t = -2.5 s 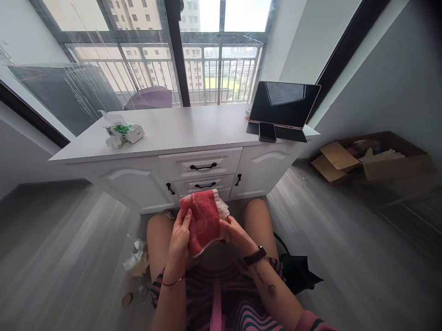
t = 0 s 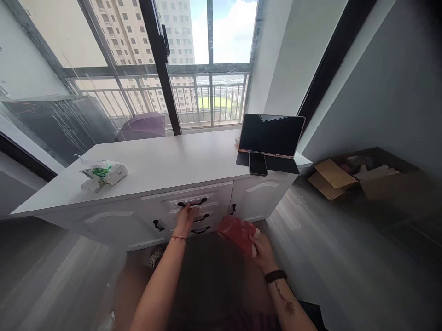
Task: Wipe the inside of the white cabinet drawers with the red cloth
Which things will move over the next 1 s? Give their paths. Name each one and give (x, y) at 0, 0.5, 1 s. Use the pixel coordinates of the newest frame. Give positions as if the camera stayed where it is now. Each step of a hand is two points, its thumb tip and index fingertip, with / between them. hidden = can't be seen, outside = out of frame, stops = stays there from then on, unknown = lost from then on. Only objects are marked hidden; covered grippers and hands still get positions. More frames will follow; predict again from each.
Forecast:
white drawer with black handle: (191, 202) (192, 218) (193, 236)
left hand: (190, 204)/(189, 204) (191, 220)/(189, 222) (190, 240)/(191, 237)

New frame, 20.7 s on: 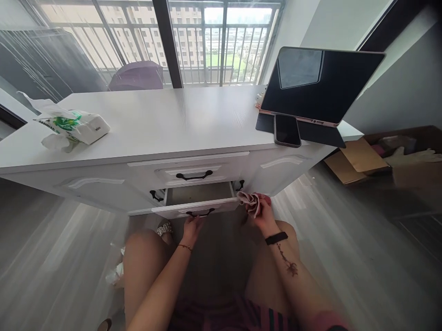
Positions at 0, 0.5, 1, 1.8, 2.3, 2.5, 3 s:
red cloth with white trim: (251, 203) (243, 201) (227, 216) (203, 318) (202, 311) (203, 297) (200, 299)
white drawer with black handle: (199, 210) (199, 192) (195, 193) stops
left hand: (199, 216)/(194, 217) (198, 198)/(194, 200) (209, 209)/(216, 210) (180, 309)/(179, 279) (170, 301)/(170, 282) (166, 302)/(166, 293) (160, 312)/(169, 302)
right hand: (254, 199)/(253, 199) (248, 197)/(249, 197) (235, 221)/(235, 215) outside/(241, 294) (233, 307)/(236, 285) (243, 281)/(243, 245) (245, 269)/(245, 252)

